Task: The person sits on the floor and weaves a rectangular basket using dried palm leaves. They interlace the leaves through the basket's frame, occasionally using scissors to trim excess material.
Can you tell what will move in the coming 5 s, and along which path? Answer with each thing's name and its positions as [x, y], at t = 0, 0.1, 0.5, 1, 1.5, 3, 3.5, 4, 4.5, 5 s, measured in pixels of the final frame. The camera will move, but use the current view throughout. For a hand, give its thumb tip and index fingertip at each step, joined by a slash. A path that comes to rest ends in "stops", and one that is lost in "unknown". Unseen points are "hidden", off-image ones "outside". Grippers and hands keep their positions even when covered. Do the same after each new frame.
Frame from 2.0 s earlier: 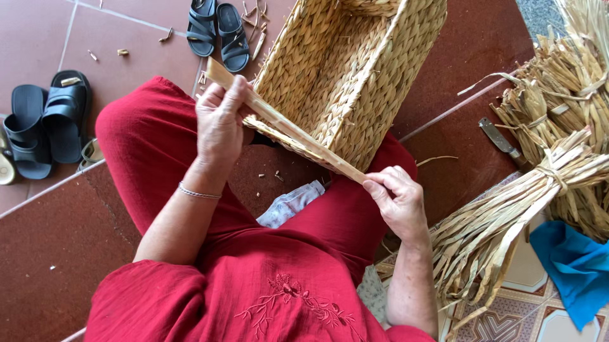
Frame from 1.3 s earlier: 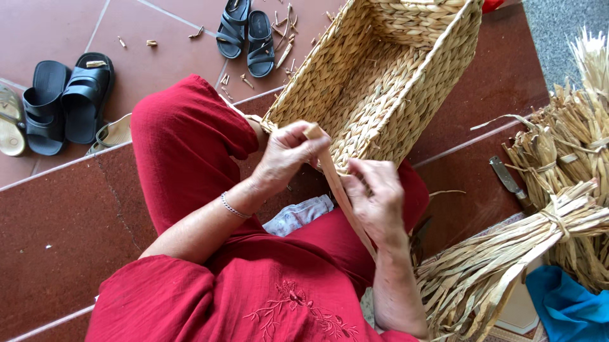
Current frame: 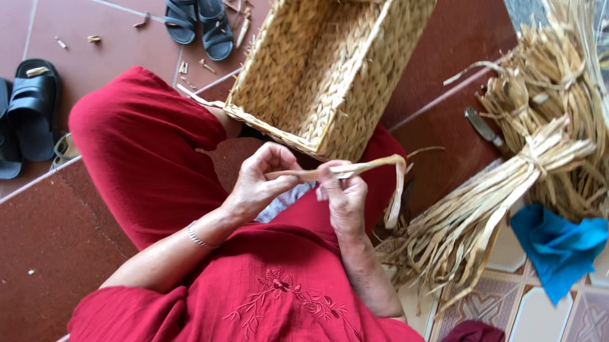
long dried palm leaf strip: [362, 167] [358, 170] [340, 183] [303, 187] [300, 171] hidden [578, 106] [421, 117] stops
left hand: [297, 176]/[294, 162] [290, 187]/[294, 175] [257, 218]/[258, 224] [173, 230]/[171, 234] [129, 222]/[123, 222] [242, 161]/[244, 144] [337, 99]/[336, 98] [341, 99]/[339, 106] [340, 100]/[338, 107] [336, 97]/[341, 97]
right hand: [325, 169]/[322, 169] [313, 182]/[309, 184] [351, 176]/[343, 173] [424, 150]/[419, 149] [467, 134]/[460, 132] unknown

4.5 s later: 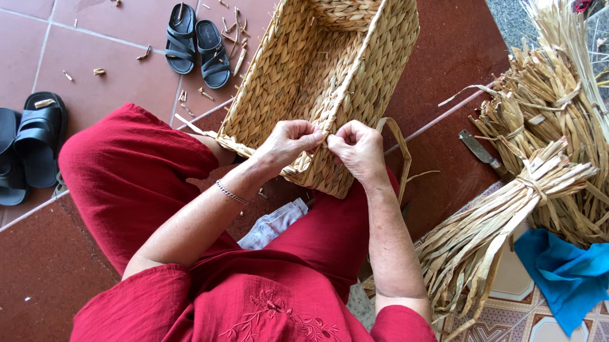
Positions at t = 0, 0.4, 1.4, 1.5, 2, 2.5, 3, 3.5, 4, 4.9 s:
long dried palm leaf strip: [403, 152] [403, 155] [360, 153] [365, 155] [382, 188] [281, 236] [293, 196] [140, 94] [131, 99] [193, 143]
left hand: [322, 135]/[322, 140] [317, 132]/[322, 131] [320, 138]/[321, 122] [323, 137]/[323, 118] [326, 144]/[323, 133] [309, 137]/[314, 129] [290, 122]/[296, 122] [65, 65]/[75, 70] outside [245, 110]/[260, 121]
right hand: [330, 136]/[335, 140] [331, 136]/[335, 140] [369, 161]/[374, 159] [379, 164]/[385, 162] [407, 219]/[410, 217] [325, 161]/[333, 153] [329, 144]/[334, 147] [333, 143]/[339, 142] [336, 148]/[335, 146] [327, 150]/[332, 147]

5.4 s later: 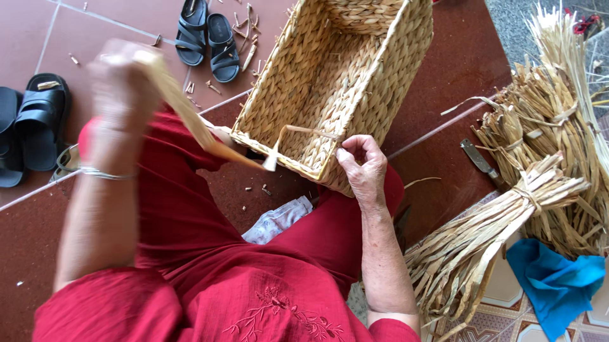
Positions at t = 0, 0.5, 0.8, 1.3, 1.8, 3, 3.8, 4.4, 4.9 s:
long dried palm leaf strip: [195, 128] [140, 72] [138, 48] [236, 39] [263, 70] [290, 88] [419, 239] [400, 250] [393, 224]
left hand: [156, 62]/[159, 62] [19, 40]/[16, 39] [68, 49]/[60, 45] [316, 135]/[315, 129] [330, 144]/[331, 132] [334, 134]/[335, 136] [332, 146]/[335, 138] [346, 141]/[336, 142] [339, 154]/[333, 150]
right hand: [339, 150]/[345, 147] [331, 130]/[332, 109] [322, 114]/[318, 111] [352, 126]/[354, 121] [341, 150]/[351, 147] [364, 165]/[363, 166] [498, 319]/[501, 319] [462, 261]/[465, 260] [359, 193]/[369, 200]

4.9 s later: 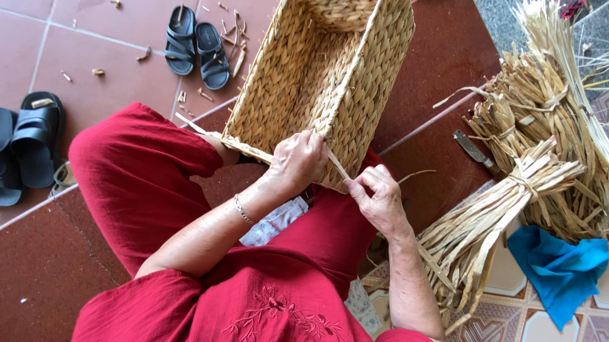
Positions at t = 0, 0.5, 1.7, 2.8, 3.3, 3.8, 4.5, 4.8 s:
long dried palm leaf strip: [381, 211] [367, 239] [255, 84] [163, 56] [140, 57] [150, 67] [225, 60] [227, 53]
left hand: [323, 145]/[317, 141] [324, 147]/[317, 144] [211, 69]/[215, 71] unknown
right hand: [345, 182]/[356, 189] [349, 195]/[349, 207] [323, 137]/[326, 125] [323, 139]/[329, 126] [326, 134]/[330, 119] [328, 135]/[332, 120] [328, 145]/[332, 139] [326, 144]/[333, 141]

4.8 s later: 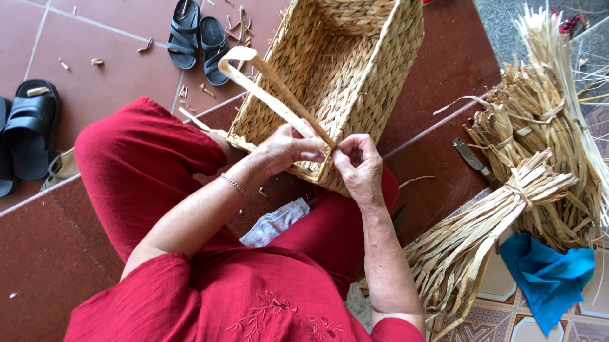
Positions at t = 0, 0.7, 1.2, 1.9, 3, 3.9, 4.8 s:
long dried palm leaf strip: [240, 54] [228, 81] [296, 116] [401, 236] [364, 225] [159, 87] [160, 95]
left hand: [325, 141]/[326, 135] [331, 151]/[334, 142] [328, 148]/[328, 141] [323, 145]/[328, 143] [333, 163]/[325, 150] [162, 63]/[178, 68] [66, 10]/[61, 17]
right hand: [335, 150]/[342, 147] [333, 158]/[338, 152] [430, 222]/[427, 219] [478, 308]/[478, 313] [356, 216]/[358, 227] [330, 152]/[328, 143] [335, 158]/[343, 153]

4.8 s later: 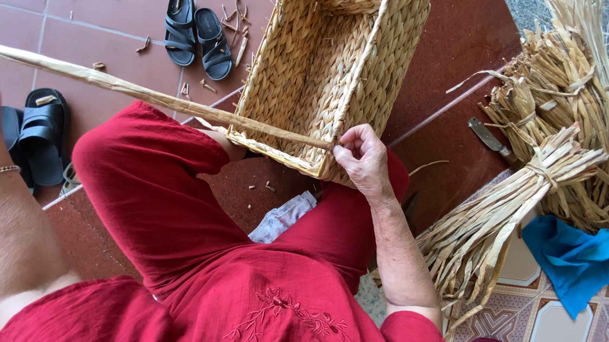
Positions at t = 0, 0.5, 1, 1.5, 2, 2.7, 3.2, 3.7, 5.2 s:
long dried palm leaf strip: [143, 93] [175, 88] [216, 80] [220, 80] [301, 131] [421, 236] [416, 245] [359, 215] [168, 133]
left hand: [34, 10]/[33, 18] [280, 125]/[280, 122] [319, 145]/[312, 134] [319, 149]/[324, 136] [311, 137]/[318, 132] [316, 158]/[320, 147] [329, 162]/[319, 148] [327, 166]/[321, 149] [116, 98]/[103, 108]
right hand: [335, 147]/[344, 141] [335, 148]/[342, 143] [334, 150]/[341, 146] [334, 156]/[336, 148] [399, 185]/[393, 183] [523, 317]/[530, 321] [358, 191]/[360, 183] [351, 209]/[355, 217] [404, 188]/[408, 185]

